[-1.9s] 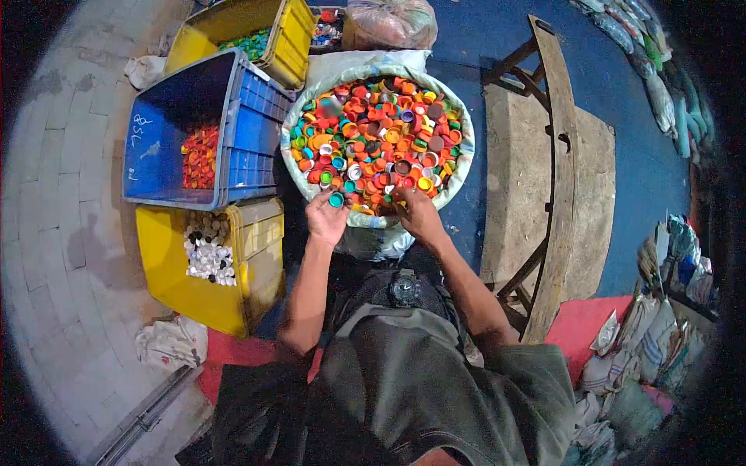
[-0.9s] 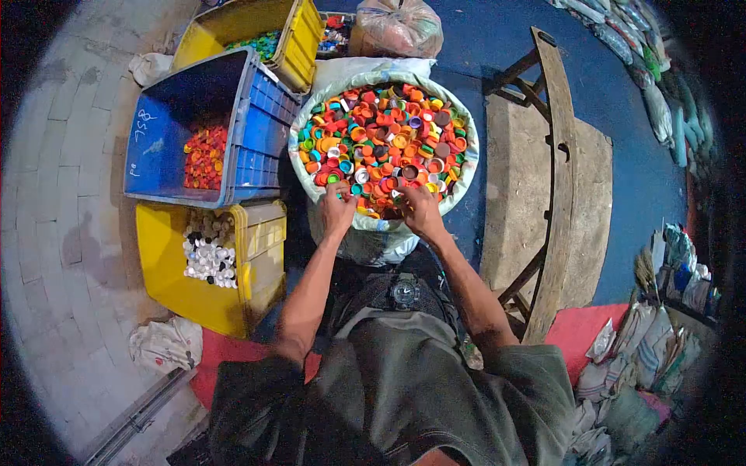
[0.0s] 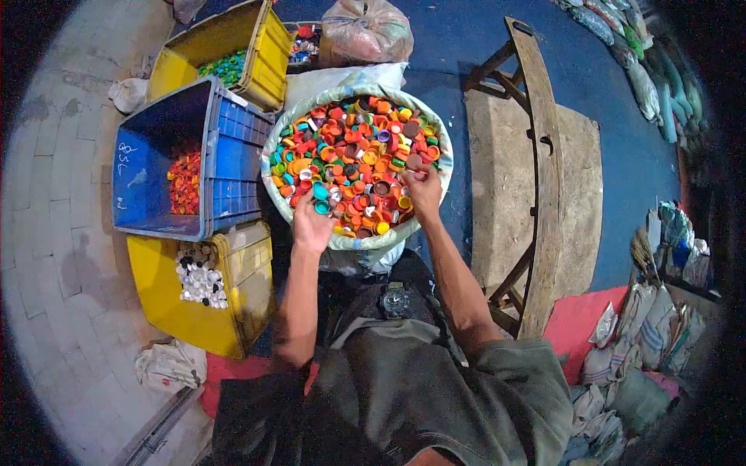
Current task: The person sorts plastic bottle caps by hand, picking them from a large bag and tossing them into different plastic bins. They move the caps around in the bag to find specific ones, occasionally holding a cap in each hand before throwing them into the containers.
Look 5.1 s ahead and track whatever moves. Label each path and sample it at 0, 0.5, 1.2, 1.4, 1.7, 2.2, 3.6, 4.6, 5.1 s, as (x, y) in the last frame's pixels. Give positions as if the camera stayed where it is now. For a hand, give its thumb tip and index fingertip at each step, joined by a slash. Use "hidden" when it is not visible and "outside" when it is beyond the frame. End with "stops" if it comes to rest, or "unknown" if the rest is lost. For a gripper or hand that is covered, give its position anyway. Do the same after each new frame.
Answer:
teal bottle caps: (321, 199) (340, 201) (353, 240) (373, 236) (384, 174) hidden hidden hidden hidden
green bottle caps: hidden hidden (415, 183) (433, 189) (443, 149) hidden hidden hidden hidden
left hand: (311, 191)/(325, 186) (328, 195)/(342, 187) (340, 242)/(348, 227) (362, 238)/(370, 220) (366, 175)/(374, 159) (204, 44)/(234, 46) (368, 150)/(353, 129) (367, 151)/(365, 144) (373, 156)/(377, 157)
right hand: (403, 172)/(416, 169) (390, 158)/(419, 149) (417, 166)/(402, 167) (436, 168)/(415, 175) (441, 132)/(426, 138) outside (454, 154)/(452, 147) (408, 138)/(405, 111) (401, 128)/(410, 102)

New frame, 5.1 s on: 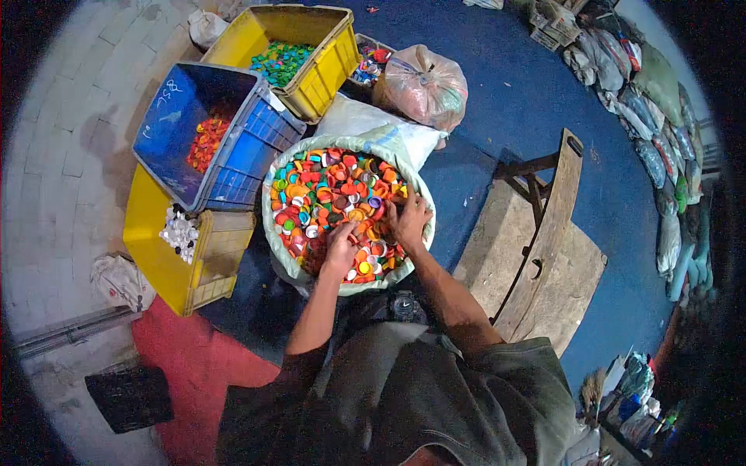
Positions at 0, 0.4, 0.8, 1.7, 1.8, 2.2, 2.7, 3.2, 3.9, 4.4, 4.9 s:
red and orange bottle caps: hidden hidden hidden (344, 248) (344, 254) (332, 268) (329, 294) (285, 292) hidden hidden hidden
dark red bottle caps: hidden hidden hidden hidden hidden hidden (370, 270) (328, 272) hidden hidden hidden
left hand: (352, 221)/(357, 223) (381, 207)/(376, 193) (391, 200)/(392, 183) (347, 232)/(350, 228) (345, 239)/(350, 234) (327, 257)/(337, 251) (313, 290)/(324, 277) (264, 289)/(281, 279) (250, 241)/(253, 237) (314, 223)/(305, 204) (321, 214)/(317, 201)
right hand: (392, 205)/(412, 185) (428, 218)/(435, 208) (445, 231)/(439, 226) (391, 234)/(397, 228) (390, 234)/(397, 230) (386, 237)/(389, 238) (369, 271)/(364, 268) (323, 274)/(316, 270) (311, 256)/(311, 242) (375, 278)/(378, 269) (372, 269)/(378, 259)

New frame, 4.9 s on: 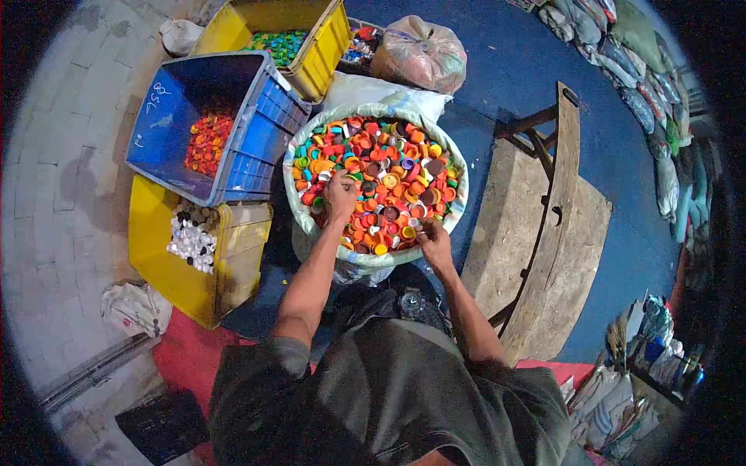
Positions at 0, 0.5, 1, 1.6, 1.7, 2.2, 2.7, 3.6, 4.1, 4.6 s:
orange bottle caps: hidden hidden hidden hidden hidden hidden (346, 226) (308, 225) hidden hidden
left hand: (355, 184)/(348, 171) (321, 199)/(320, 192) (318, 218)/(322, 221) (357, 197)/(342, 185) (360, 194)/(344, 184) (353, 190)/(345, 188) (339, 211)/(351, 203) (291, 218)/(309, 207) (139, 200)/(167, 175) (343, 213)/(335, 203)
right hand: (418, 231)/(421, 220) (374, 211)/(376, 191) (356, 204)/(351, 177) (428, 219)/(419, 215) (429, 218)/(424, 220) (410, 209)/(415, 201) (393, 193)/(410, 183) (368, 202)/(361, 210) (200, 155)/(206, 140) (380, 246)/(383, 232)

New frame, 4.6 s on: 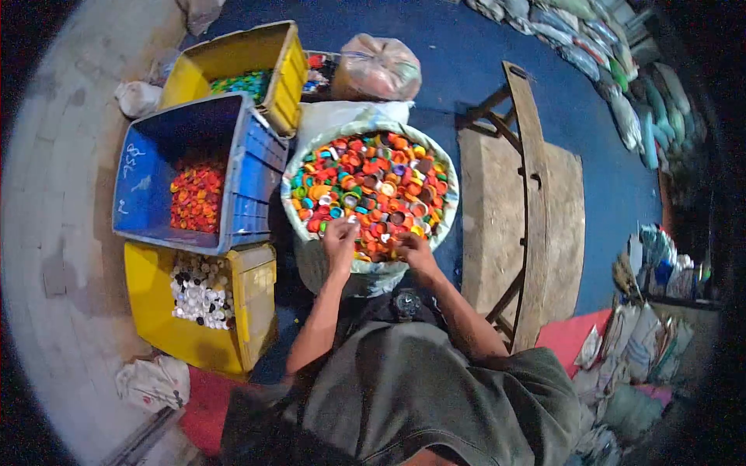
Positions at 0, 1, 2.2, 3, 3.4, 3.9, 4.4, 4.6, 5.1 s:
brown bottle caps: hidden hidden hidden (371, 182) (373, 191) (377, 205) (350, 238) (327, 251) (297, 275)
dark brown bottle caps: hidden hidden hidden (451, 198) (445, 184) (429, 166) (414, 177) (382, 206) (332, 248)
left hand: (358, 227)/(346, 220) (398, 210)/(385, 205) (375, 215)/(376, 219) (374, 188)/(368, 180) (381, 184)/(377, 189) (368, 195)/(380, 188) (338, 230)/(347, 219) (336, 247)/(329, 241) (284, 267)/(290, 258)
right hand: (398, 248)/(396, 235) (439, 215)/(442, 209) (424, 201)/(434, 191) (461, 201)/(451, 185) (435, 183)/(441, 171) (428, 176)/(428, 153) (419, 162)/(405, 166) (387, 185)/(371, 193) (342, 229)/(323, 235)

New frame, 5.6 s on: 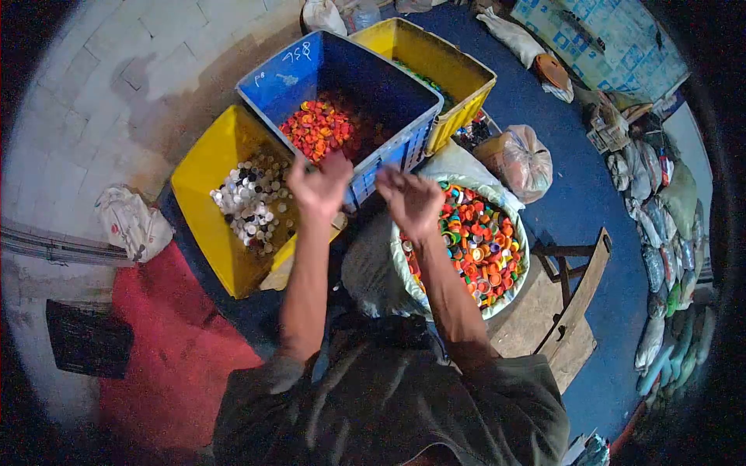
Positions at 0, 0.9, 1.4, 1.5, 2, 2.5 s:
left hand: (300, 153)/(325, 154) (440, 266)/(438, 249) (458, 272)/(463, 254) (459, 271)/(464, 254) (446, 244)/(453, 247) (435, 246)/(436, 252)
right hand: (423, 177)/(410, 178) (453, 309)/(457, 298) (461, 326)/(467, 316) (462, 327)/(469, 316) (467, 286)/(476, 282) (458, 268)/(470, 266)

